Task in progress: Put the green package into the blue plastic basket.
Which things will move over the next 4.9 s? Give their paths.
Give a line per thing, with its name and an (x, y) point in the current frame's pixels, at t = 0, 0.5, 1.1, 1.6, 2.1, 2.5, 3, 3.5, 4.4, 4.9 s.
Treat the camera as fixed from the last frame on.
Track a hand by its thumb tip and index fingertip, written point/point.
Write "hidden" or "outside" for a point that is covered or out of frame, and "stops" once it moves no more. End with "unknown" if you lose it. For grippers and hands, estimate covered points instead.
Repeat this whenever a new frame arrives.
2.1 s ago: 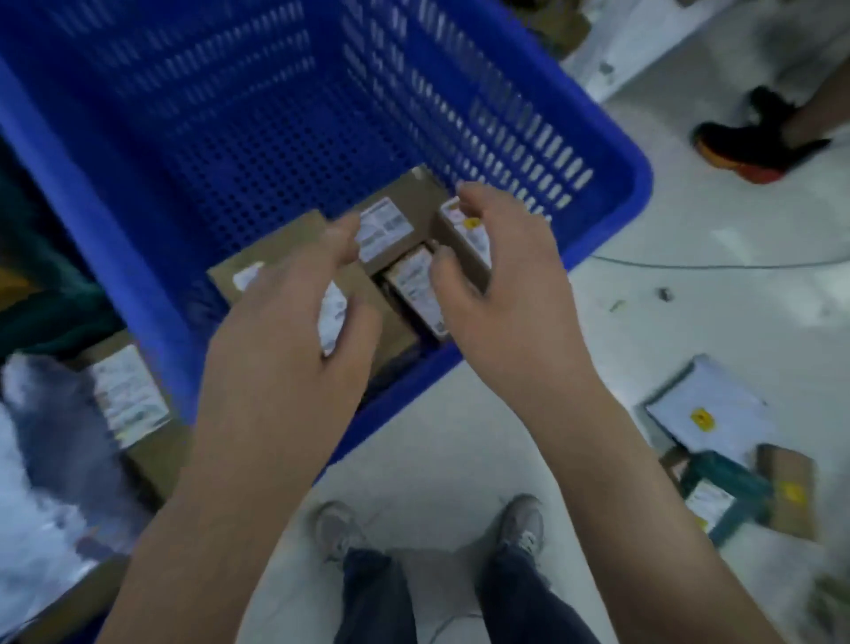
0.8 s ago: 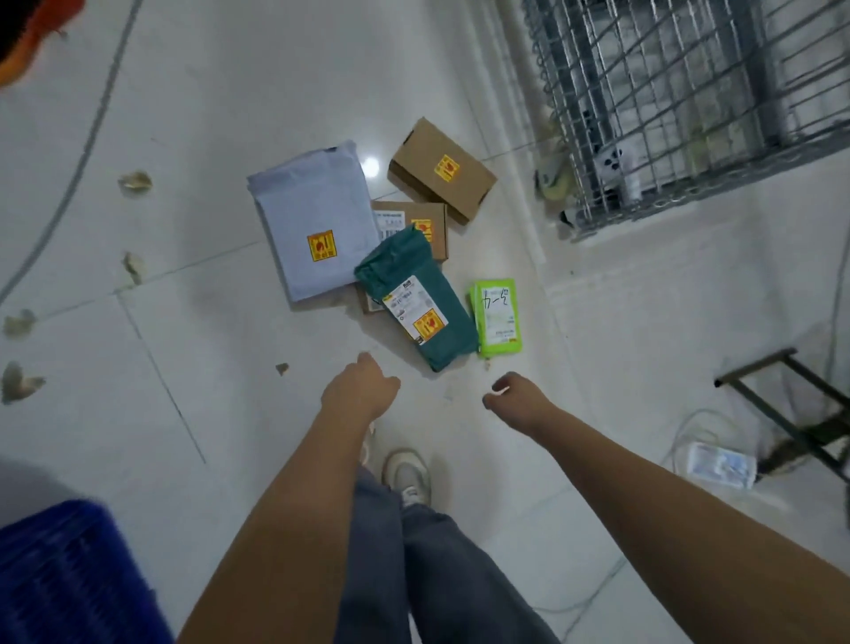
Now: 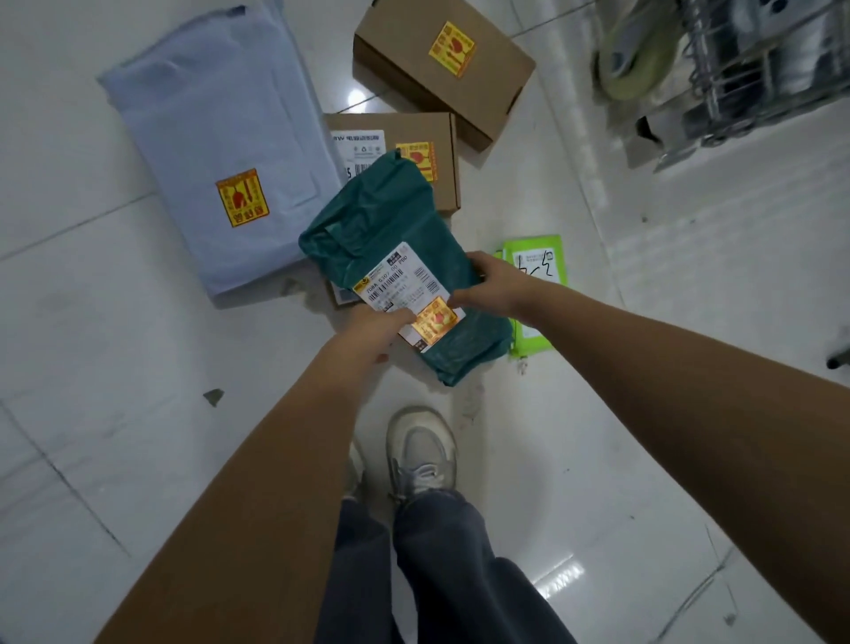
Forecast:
green plastic mailer package: (402, 270) (427, 273) (267, 268) hidden hidden hidden hidden hidden hidden hidden
left hand: (412, 312)/(400, 306) (396, 275)/(353, 267) unknown
right hand: (445, 301)/(458, 258) (432, 299)/(462, 272) (475, 187)/(386, 204) unknown

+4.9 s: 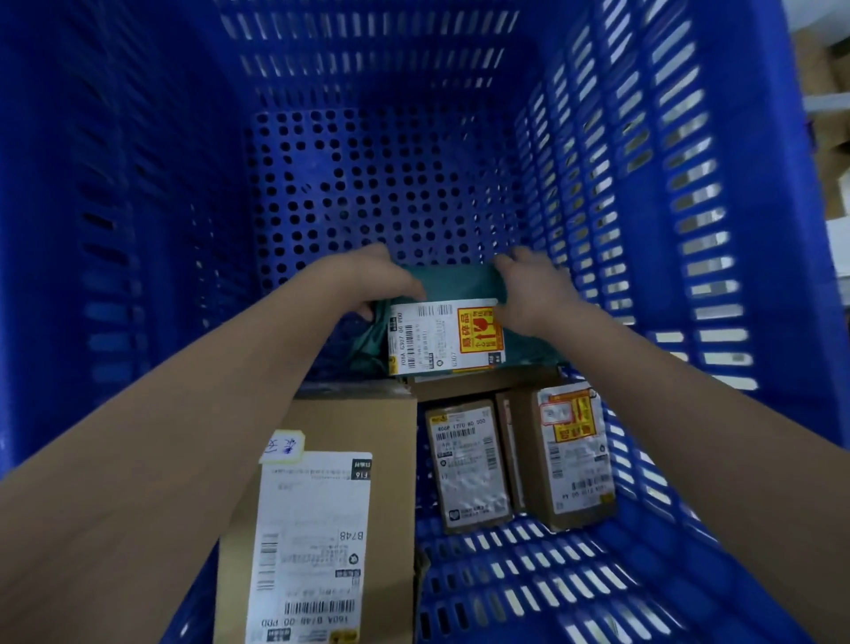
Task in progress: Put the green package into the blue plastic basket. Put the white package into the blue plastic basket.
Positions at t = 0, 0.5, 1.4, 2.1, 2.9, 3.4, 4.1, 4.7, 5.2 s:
left hand: (429, 292)/(394, 262) (418, 386)/(361, 301) (437, 365)/(424, 259) unknown
right hand: (497, 304)/(496, 252) (461, 322)/(482, 250) (476, 358)/(468, 252) outside outside outside outside outside outside

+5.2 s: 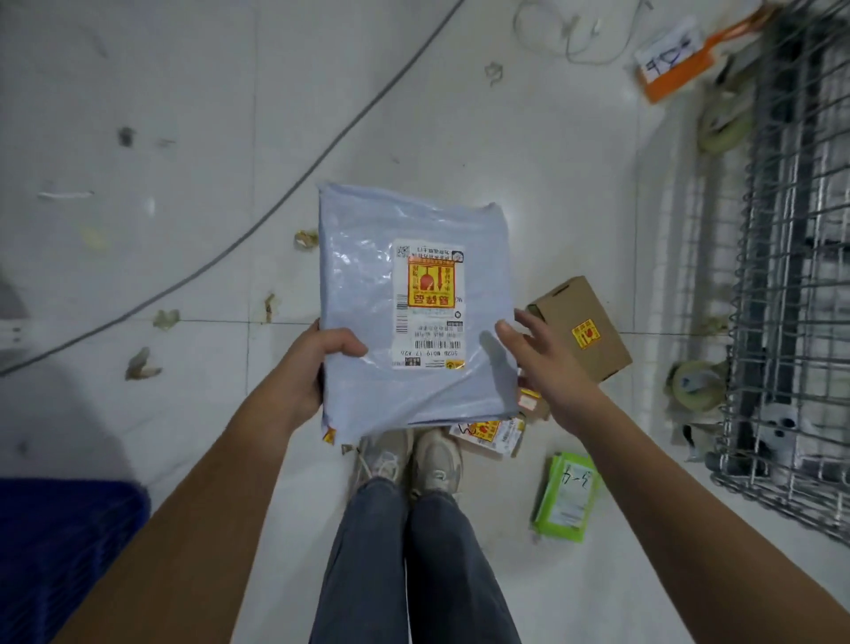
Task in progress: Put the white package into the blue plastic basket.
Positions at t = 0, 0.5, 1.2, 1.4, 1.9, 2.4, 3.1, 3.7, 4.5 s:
white plastic mailer package: (417, 312) (261, 357) hidden hidden hidden hidden outside outside hidden
left hand: (363, 354)/(377, 325) (119, 386)/(170, 363) unknown
right hand: (499, 321)/(501, 308) (360, 318)/(358, 332) unknown

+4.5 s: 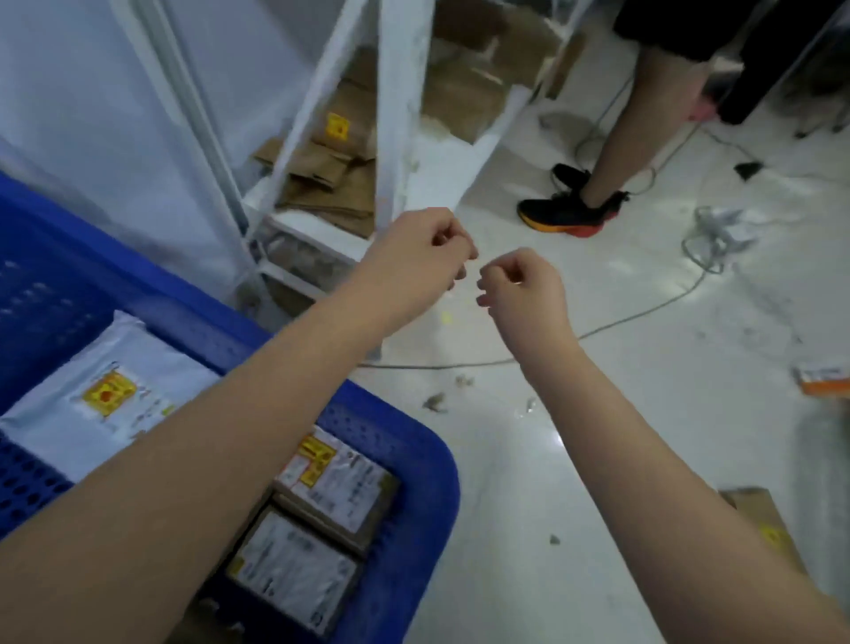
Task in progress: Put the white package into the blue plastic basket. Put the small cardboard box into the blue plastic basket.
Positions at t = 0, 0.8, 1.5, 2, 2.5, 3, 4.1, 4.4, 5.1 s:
small cardboard box with handwritten label: (690, 582) (690, 582) (690, 582) (682, 579) (713, 576) (827, 548) (715, 386) (623, 332) (159, 455)
left hand: (458, 237)/(478, 253) (799, 571)/(763, 543) (714, 580)/(685, 560) (674, 574)/(652, 560) (694, 577)/(686, 587) (827, 553)/(817, 549) (708, 388)/(705, 375) (618, 336)/(592, 315) (145, 479)/(144, 474)
right hand: (490, 273)/(483, 278) outside (753, 629)/(749, 637) (701, 598)/(703, 600) (743, 582)/(751, 586) outside/(830, 527) (741, 421)/(717, 406) (667, 372)/(630, 355) (208, 454)/(216, 445)

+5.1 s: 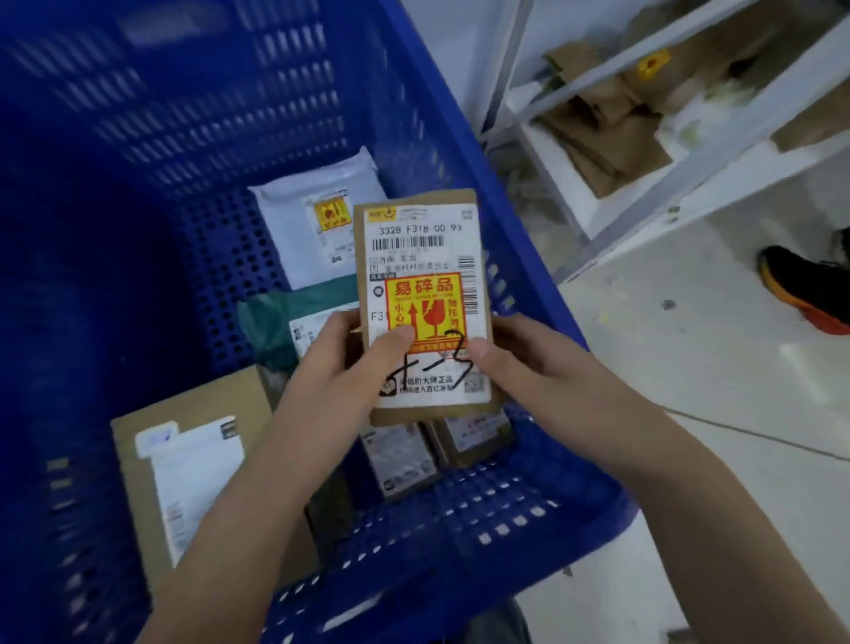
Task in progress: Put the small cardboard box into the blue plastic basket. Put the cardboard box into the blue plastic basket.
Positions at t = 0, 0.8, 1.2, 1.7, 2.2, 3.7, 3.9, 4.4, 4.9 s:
small cardboard box with handwritten label: (426, 305) (400, 425) (402, 425) (397, 430) (406, 411) stops
left hand: (402, 316)/(398, 310) (382, 442)/(383, 434) (379, 439)/(381, 447) (384, 393)/(374, 389) (700, 377)/(751, 400) outside outside outside/(682, 633) outside/(786, 641)
right hand: (469, 332)/(452, 322) (436, 431)/(442, 427) (441, 430)/(439, 419) (408, 369)/(411, 369) (766, 433)/(822, 422) outside outside outside outside

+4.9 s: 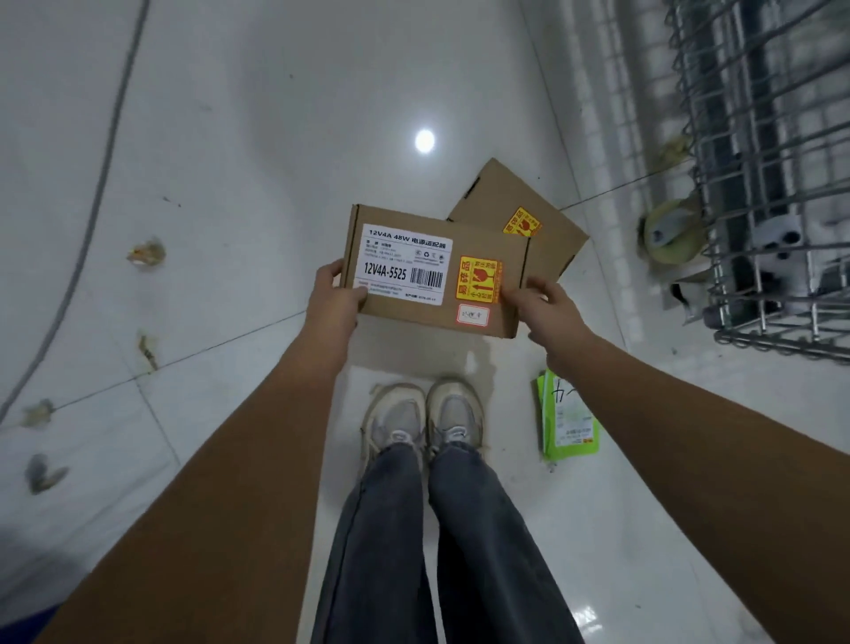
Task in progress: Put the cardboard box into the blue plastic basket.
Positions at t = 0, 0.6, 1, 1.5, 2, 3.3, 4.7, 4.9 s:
flat cardboard power adapter box: (436, 271) (221, 237) outside hidden hidden outside hidden hidden
left hand: (361, 291)/(346, 259) outside outside unknown
right hand: (502, 285)/(518, 277) (411, 220)/(414, 135) (37, 479)/outside unknown

